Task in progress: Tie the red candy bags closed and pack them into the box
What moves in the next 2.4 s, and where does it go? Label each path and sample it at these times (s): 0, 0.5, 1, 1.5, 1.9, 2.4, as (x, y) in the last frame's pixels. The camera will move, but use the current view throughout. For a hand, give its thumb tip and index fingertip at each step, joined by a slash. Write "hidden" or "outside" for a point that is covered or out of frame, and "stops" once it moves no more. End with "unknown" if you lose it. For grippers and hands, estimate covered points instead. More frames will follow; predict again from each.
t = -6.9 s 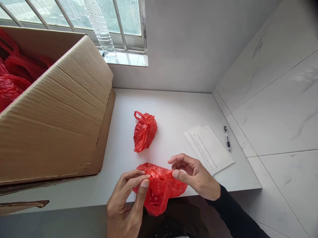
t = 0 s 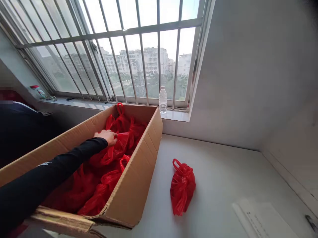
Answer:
red plastic candy bag: (109, 151) (118, 147) stops
red plastic candy bag: (182, 188) (182, 188) (184, 175) outside outside outside

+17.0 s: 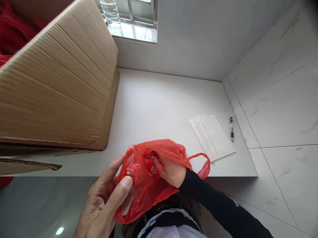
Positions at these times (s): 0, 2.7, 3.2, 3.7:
red plastic candy bag: (154, 177) (161, 175) stops
left hand: (129, 172)/(127, 153) (135, 175)/(132, 150) (128, 177)/(127, 151) (131, 178)/(130, 152)

